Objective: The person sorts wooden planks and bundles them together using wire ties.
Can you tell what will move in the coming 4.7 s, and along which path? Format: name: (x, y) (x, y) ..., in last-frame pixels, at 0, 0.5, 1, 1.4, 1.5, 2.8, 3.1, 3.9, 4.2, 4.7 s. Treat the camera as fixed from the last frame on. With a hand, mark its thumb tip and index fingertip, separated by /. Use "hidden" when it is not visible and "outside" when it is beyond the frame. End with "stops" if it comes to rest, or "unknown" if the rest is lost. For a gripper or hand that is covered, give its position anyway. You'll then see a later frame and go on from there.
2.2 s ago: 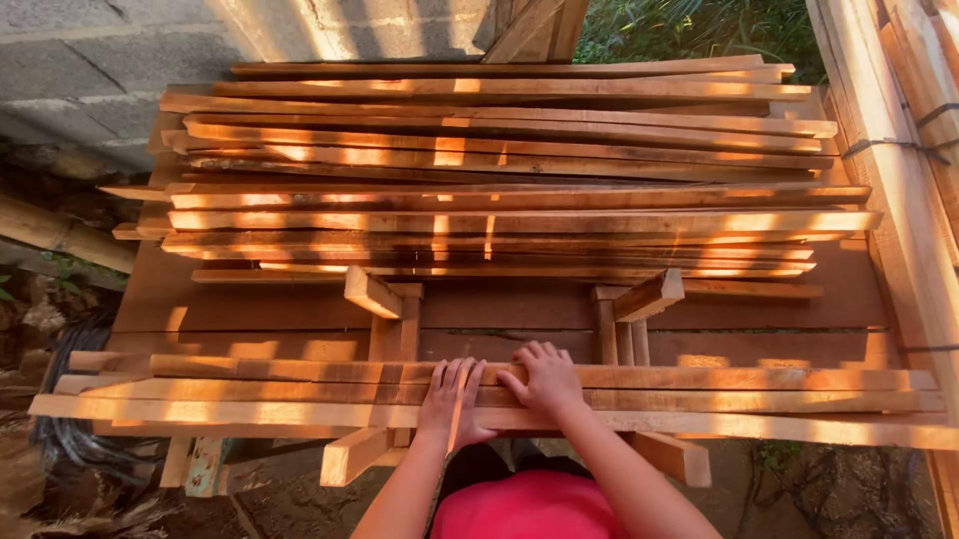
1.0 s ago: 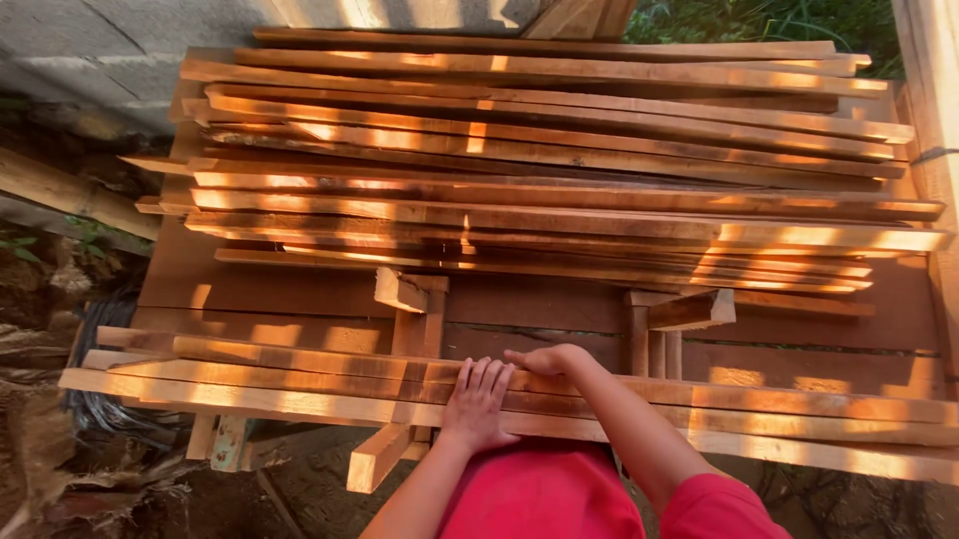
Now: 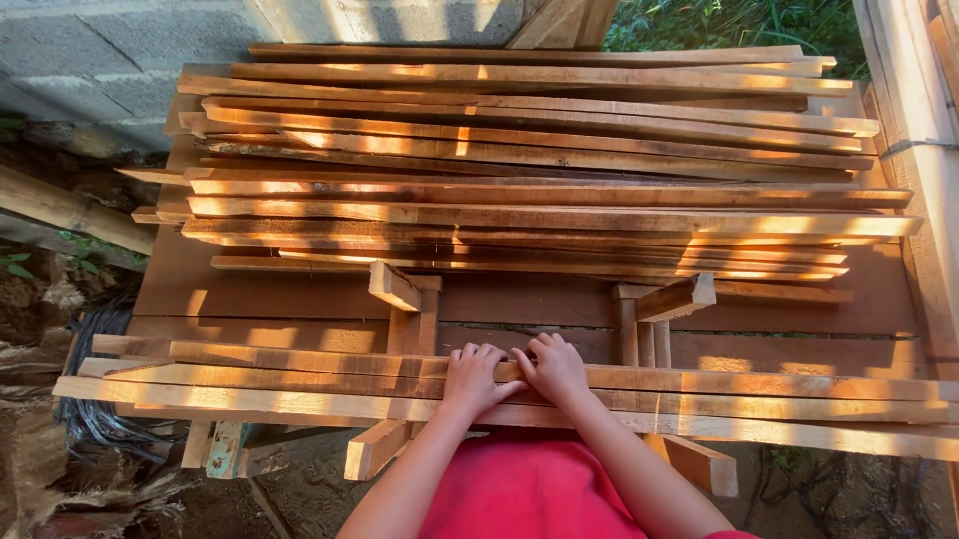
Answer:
left hand: (521, 387)/(502, 356) (520, 427)/(505, 353) (513, 428)/(504, 351) stops
right hand: (514, 352)/(531, 355) (514, 384)/(527, 357) (516, 379)/(525, 359) (516, 380)/(524, 359) (516, 379)/(525, 358) (510, 354)/(539, 372) (514, 361)/(528, 367) (518, 350)/(539, 362) (516, 352)/(513, 361) (525, 342)/(531, 343)

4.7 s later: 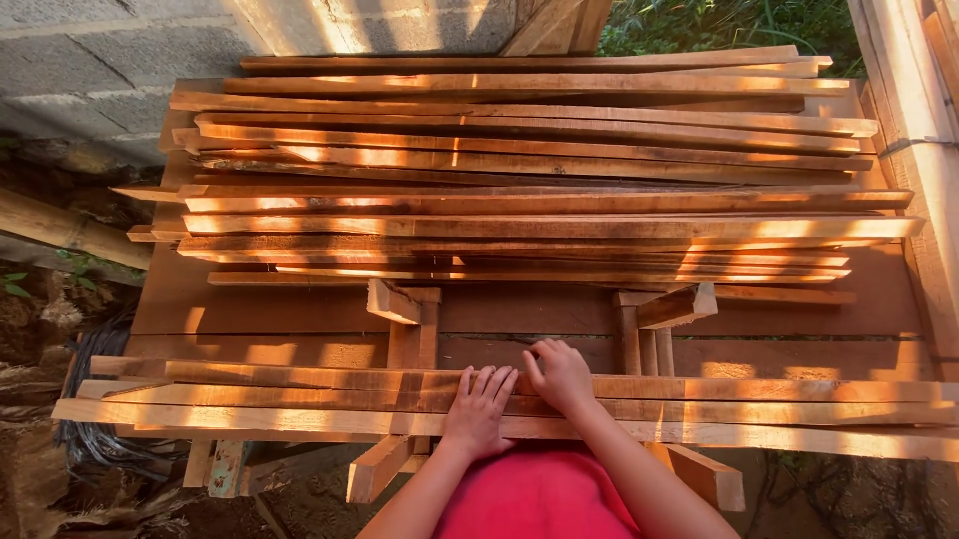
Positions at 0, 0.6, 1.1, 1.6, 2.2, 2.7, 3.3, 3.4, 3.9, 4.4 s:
bunch of long wooden planks: (502, 406) (509, 407) (510, 408) (509, 407) (507, 403) (508, 400) (518, 359) (517, 349) stops
left hand: (514, 442)/(511, 370) (514, 444)/(512, 372) (519, 444)/(511, 368) (516, 442)/(508, 369) (447, 434)/(455, 450) (439, 423)/(449, 421) (450, 377)/(452, 377) (456, 378)/(459, 380) (529, 393)/(509, 311) (526, 387)/(515, 311)
right hand: (526, 355)/(533, 355) (521, 377)/(534, 377) (523, 367)/(526, 372) (519, 363)/(534, 372) (619, 446)/(602, 457) (627, 410)/(603, 422) (615, 359)/(617, 374) (613, 367)/(613, 376) (548, 388)/(567, 310) (553, 377)/(577, 312)

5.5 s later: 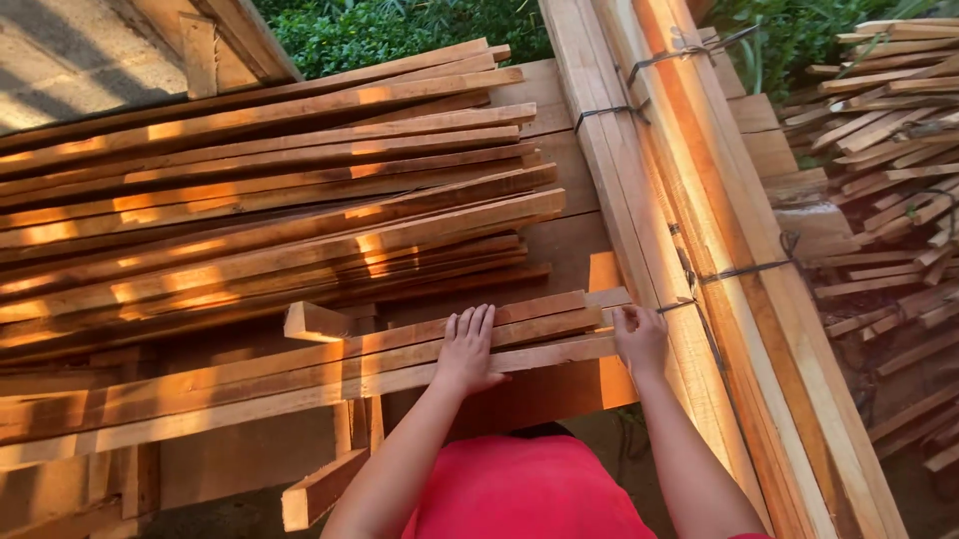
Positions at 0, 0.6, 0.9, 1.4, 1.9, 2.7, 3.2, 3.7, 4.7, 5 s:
bunch of long wooden planks: (300, 379) (327, 378) (329, 378) (321, 389) (332, 386) (330, 383) (332, 380) (331, 380) (318, 380) (313, 385)
left hand: (507, 381)/(488, 307) (517, 382)/(498, 305) (522, 378)/(500, 304) (529, 387)/(500, 310) (525, 382)/(500, 307) (465, 388)/(454, 317) (471, 388)/(456, 316) (491, 384)/(466, 311) (463, 392)/(432, 319) (460, 393)/(429, 322)
right hand: (617, 311)/(625, 311) (656, 307)/(640, 305) (630, 307)/(622, 301) (610, 303)/(598, 298) (604, 307)/(592, 303) (543, 317)/(544, 306) (636, 290)/(643, 288) (617, 287)/(633, 288) (616, 295)/(596, 291) (604, 285)/(585, 280)

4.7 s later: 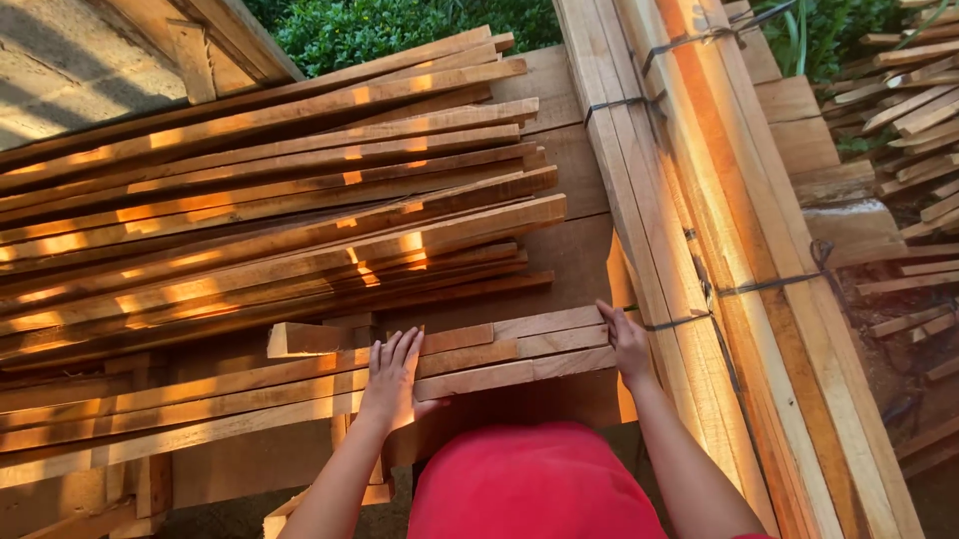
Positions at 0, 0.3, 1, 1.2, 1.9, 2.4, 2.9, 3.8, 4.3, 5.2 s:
left hand: (447, 407)/(418, 331) (444, 407)/(415, 334) (431, 412)/(408, 336) (420, 410)/(410, 338) (439, 408)/(424, 336) (443, 406)/(432, 334) (444, 406)/(434, 337) (446, 404)/(442, 340) (451, 400)/(443, 337) (458, 402)/(457, 337)
right hand: (620, 310)/(600, 302) (604, 301)/(586, 292) (563, 312)/(555, 303) (569, 312)/(565, 312) (577, 307)/(567, 320) (572, 346)/(566, 343) (580, 342)/(571, 343) (597, 327)/(587, 329) (603, 305)/(581, 320) (608, 305)/(592, 305)

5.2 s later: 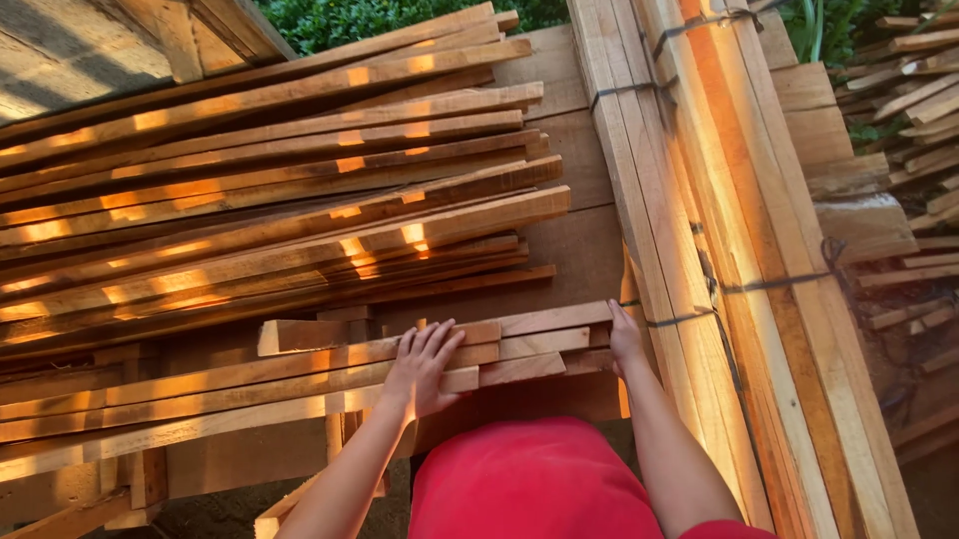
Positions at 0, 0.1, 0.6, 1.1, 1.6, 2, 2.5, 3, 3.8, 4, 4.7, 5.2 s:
bunch of long wooden planks: (292, 388) (299, 386) (301, 387) (318, 388) (321, 390) (322, 386) (330, 378) (320, 394) (314, 392) (313, 391) (312, 397) (326, 389)
left hand: (457, 397)/(458, 331) (461, 393)/(458, 328) (494, 385)/(471, 320) (570, 359)/(555, 307) (568, 358)/(553, 316) (563, 337)/(548, 314) (570, 321)/(558, 312) (566, 382)/(553, 324) (564, 361)/(555, 333) (564, 360)/(557, 337) (546, 395)/(538, 363) (581, 384)/(578, 354)
right hand: (614, 300)/(597, 299) (610, 303)/(589, 307) (598, 303)/(578, 312) (593, 307)/(573, 318) (595, 309)/(579, 316) (608, 302)/(577, 313) (601, 298)/(582, 313) (597, 315)/(607, 309) (596, 355)/(598, 334) (609, 330)/(612, 299) (606, 318)/(590, 314) (613, 312)/(585, 310)

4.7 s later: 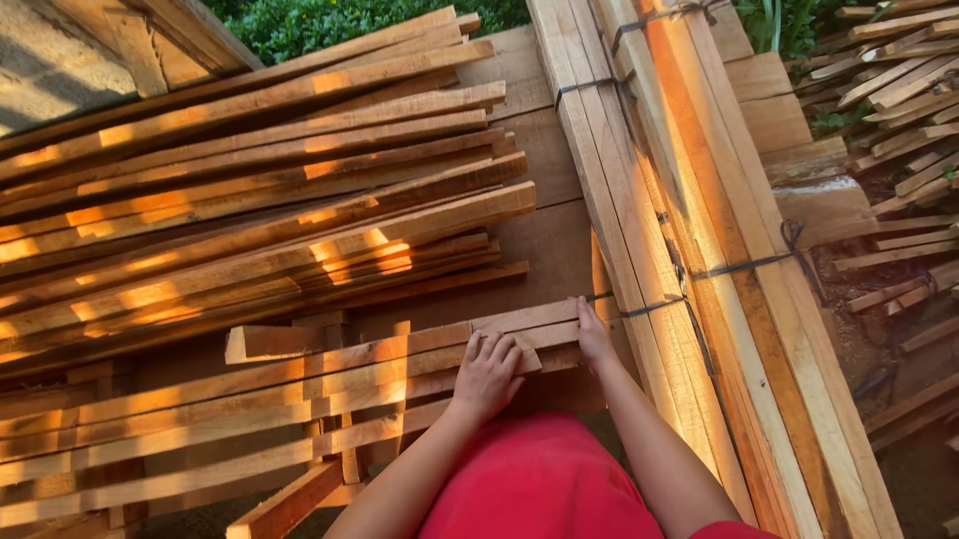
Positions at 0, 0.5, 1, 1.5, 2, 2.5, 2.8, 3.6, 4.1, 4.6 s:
bunch of long wooden planks: (292, 391) (306, 382) (315, 380) (312, 378) (291, 392) (305, 383) (306, 379) (318, 369) (297, 383) (292, 386)
left hand: (525, 376)/(516, 345) (559, 364)/(554, 335) (569, 361)/(565, 331) (570, 365)/(568, 330) (466, 363)/(445, 317) (522, 350)/(499, 305) (523, 321)/(511, 302) (577, 308)/(562, 290) (506, 351)/(502, 328) (508, 351)/(493, 327)
right hand: (583, 298)/(567, 296) (588, 292)/(562, 292) (577, 296)/(562, 294) (579, 295)/(566, 296) (577, 299)/(569, 296) (579, 297)/(564, 297) (580, 297)/(564, 297) (586, 293)/(561, 301) (591, 281)/(560, 285) (585, 283)/(559, 289)

